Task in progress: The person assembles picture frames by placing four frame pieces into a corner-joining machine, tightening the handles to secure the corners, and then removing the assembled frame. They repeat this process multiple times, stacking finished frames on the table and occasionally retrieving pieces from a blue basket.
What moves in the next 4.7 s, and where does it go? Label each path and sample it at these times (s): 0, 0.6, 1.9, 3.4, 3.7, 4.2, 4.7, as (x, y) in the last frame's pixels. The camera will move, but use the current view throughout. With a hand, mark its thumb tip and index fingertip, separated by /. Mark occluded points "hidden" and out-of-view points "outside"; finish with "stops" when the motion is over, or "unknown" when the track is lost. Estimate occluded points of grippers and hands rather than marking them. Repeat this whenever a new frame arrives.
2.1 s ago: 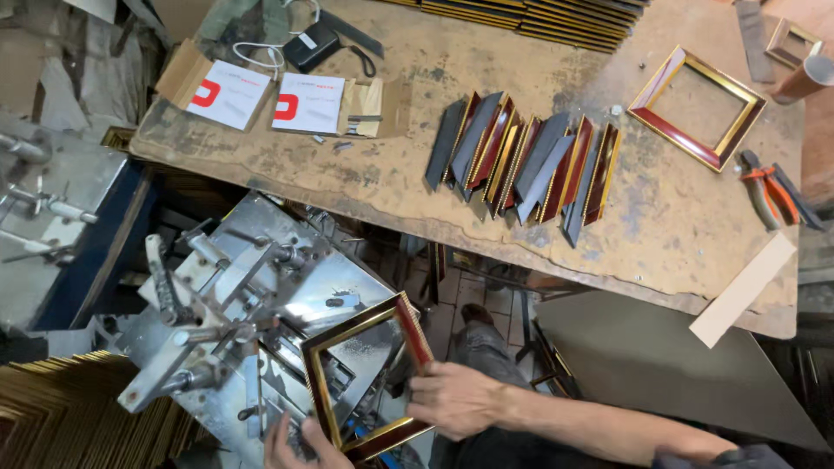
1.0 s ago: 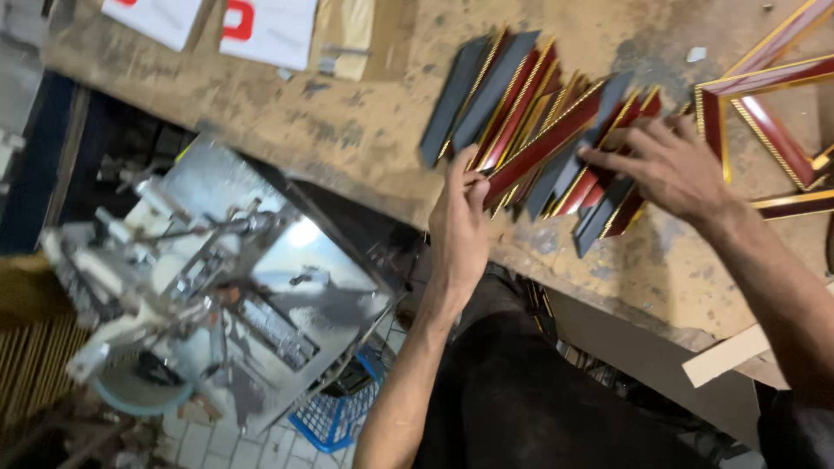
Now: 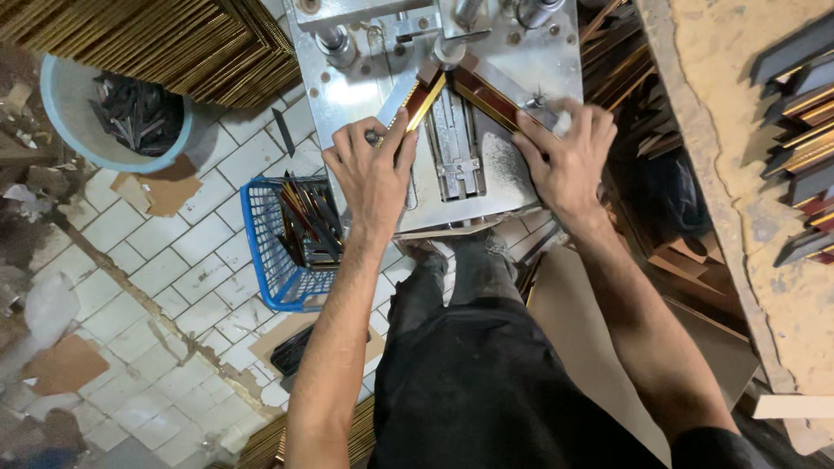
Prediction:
red and gold frame strip: (414, 107) (414, 111) (425, 157) (425, 157) (425, 157) (425, 157) (411, 204)
red and gold frame strip: (493, 102) (484, 102) (496, 169) (496, 169) (496, 169) (496, 169) (496, 213)
red and gold frame strip: hidden hidden (796, 125) (405, 116) (416, 106) (414, 106) (400, 117)
red and gold frame strip: hidden hidden (806, 216) (506, 124) (481, 94) (484, 95) (483, 86)
left hand: (414, 140)/(404, 115) (412, 147)/(402, 126) (772, 152)/(760, 126) (400, 150)/(394, 127) (414, 136)/(405, 113) (415, 134)/(405, 119) (456, 199)/(472, 183)
right hand: (513, 141)/(518, 119) (481, 121)/(488, 98) (798, 228)/(804, 196) (520, 159)/(526, 139) (491, 127)/(493, 103) (488, 115)/(493, 95) (483, 125)/(498, 105)

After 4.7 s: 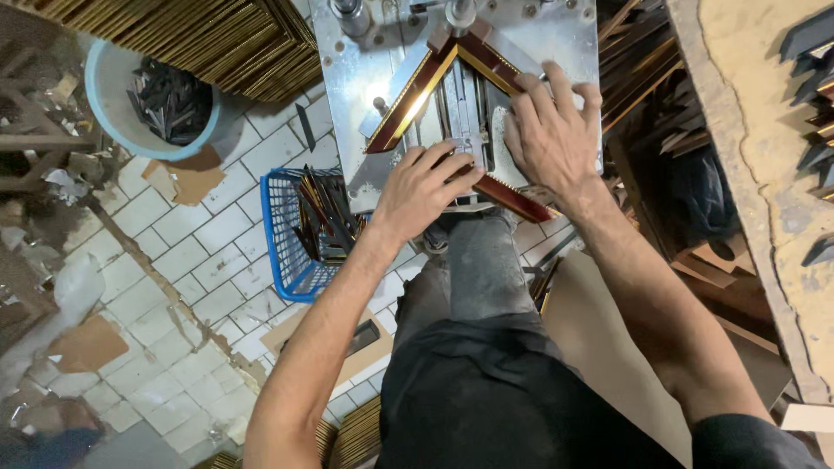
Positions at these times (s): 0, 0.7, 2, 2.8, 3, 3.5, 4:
red and gold frame strip: (420, 185) (394, 260) (403, 199) (495, 140) (492, 98) (494, 68) (494, 147)
red and gold frame strip: (506, 195) (464, 176) (408, 108) (493, 236) (503, 205) (507, 185) (480, 251)
red and gold frame strip: (410, 98) (495, 102) (505, 101) (398, 232) (431, 224) (440, 209) (393, 225)
red and gold frame strip: (495, 65) (523, 221) (493, 213) (382, 161) (421, 98) (425, 88) (409, 144)
left hand: (467, 185)/(483, 169) (432, 187)/(427, 170) (440, 248)/(442, 246) (471, 104)/(449, 77) (419, 134)/(406, 116) (430, 117)/(416, 101) (407, 225)/(389, 229)
right hand: (495, 106)/(510, 84) (526, 136)/(523, 110) (503, 141)/(523, 78) (510, 164)/(511, 97) (516, 122)/(517, 94) (501, 104)/(505, 79) (477, 225)/(471, 189)

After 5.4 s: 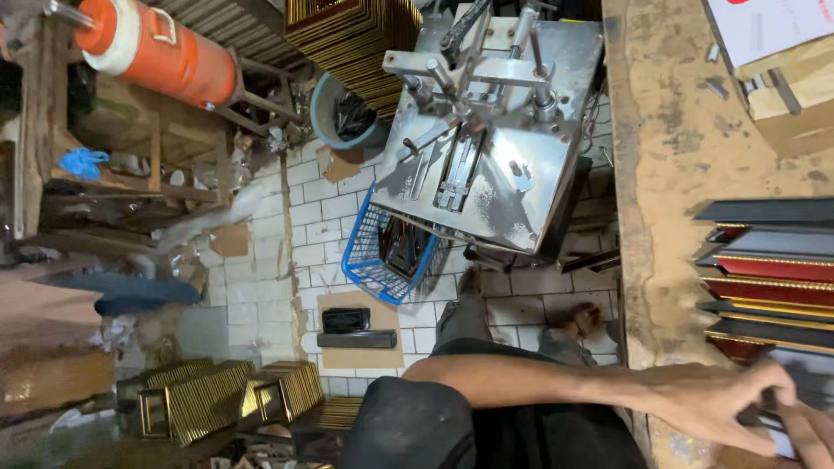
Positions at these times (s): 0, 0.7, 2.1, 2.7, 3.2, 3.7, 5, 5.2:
red and gold frame strip: (788, 391) (437, 225) (448, 141) (442, 159) (409, 186) stops
red and gold frame strip: hidden (515, 283) (513, 166) (500, 171) (491, 202) stops
red and gold frame strip: hidden hidden hidden hidden outside (824, 328) (466, 167) (461, 170)
red and gold frame strip: hidden hidden hidden (752, 390) (772, 438) outside (486, 198) (495, 184)
left hand: (780, 456)/(794, 401) (429, 250)/(434, 234) (458, 178)/(456, 161) (429, 154)/(424, 136) (795, 375)/(827, 350) (814, 362)/(822, 350) (459, 174)/(459, 154) (442, 187)/(442, 172)
right hand: (769, 426)/(769, 382) (517, 294)/(530, 266) (506, 185)/(514, 176) (511, 203)/(513, 192) (779, 452)/(787, 416) outside (512, 244)/(515, 227) (521, 219)/(528, 201)

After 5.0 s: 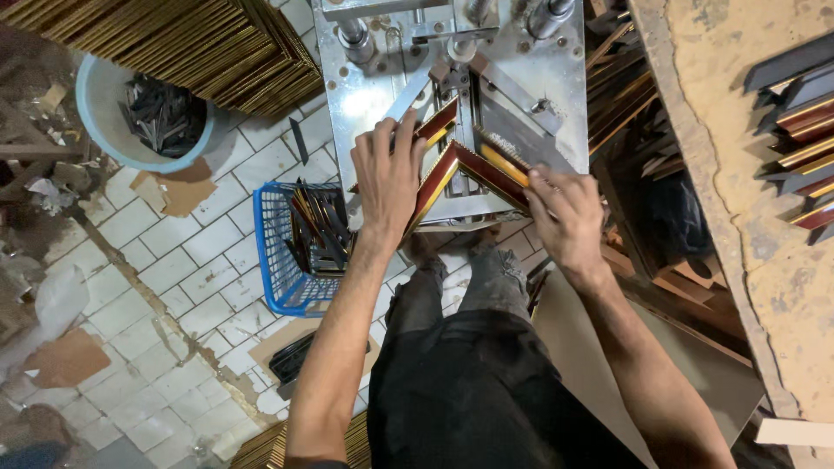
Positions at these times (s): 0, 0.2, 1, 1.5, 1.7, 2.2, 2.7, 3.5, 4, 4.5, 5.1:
red and gold frame strip: (433, 186) (433, 186) (433, 186) (406, 237) (397, 244) (443, 214) (428, 220) (507, 145) (505, 87) (519, 172) hidden
red and gold frame strip: (495, 179) (495, 179) (495, 179) (492, 234) (482, 222) (428, 111) (418, 130) (530, 225) (501, 213) (467, 260) hidden
red and gold frame strip: (430, 129) (420, 136) (425, 110) (441, 148) (444, 156) (492, 112) (498, 114) (455, 261) (436, 232) (387, 228) hidden
red and gold frame strip: (508, 159) (513, 136) (487, 93) (514, 153) (544, 231) (502, 216) (496, 233) (423, 160) (432, 101) (429, 155) hidden
left hand: (426, 141)/(411, 114) (405, 167)/(396, 147) (422, 139)/(414, 121) (446, 219)/(464, 203) (431, 226)/(441, 206) (426, 144)/(416, 124) (402, 189)/(351, 181) (438, 182)/(417, 149) (428, 144)/(416, 125) (388, 226)/(366, 227) (778, 260)/(795, 217)
right hand: (527, 198)/(530, 178) (526, 165)/(530, 141) (487, 117)/(496, 98) (502, 171)/(502, 141) (493, 178)/(477, 149) (485, 127)/(495, 106) (509, 149)/(501, 102) (517, 197)/(543, 194) (489, 132)/(494, 105) (475, 229)/(475, 191) outside

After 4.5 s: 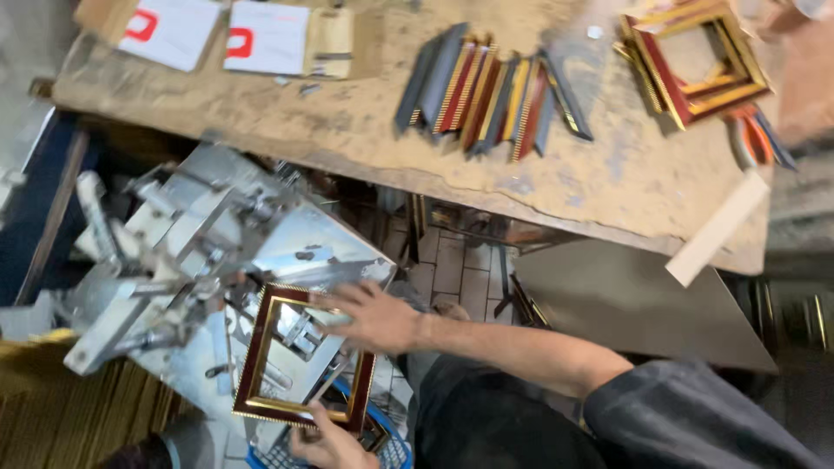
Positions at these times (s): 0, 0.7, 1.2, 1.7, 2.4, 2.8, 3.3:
red and gold frame strip: hidden (522, 115) (518, 101) (336, 247) (244, 316) (243, 319) (232, 327)
red and gold frame strip: (566, 94) (566, 94) (595, 98) (457, 173) (244, 287) (246, 286) (254, 290)
left hand: (306, 402)/(297, 418) (536, 174)/(511, 148) (526, 136)/(512, 107) (367, 275)/(334, 266) (261, 329)/(238, 322) (258, 326)/(236, 323) (251, 332)/(233, 329)
right hand: (341, 355)/(312, 335) (645, 102)/(655, 75) (583, 126)/(566, 125) unknown

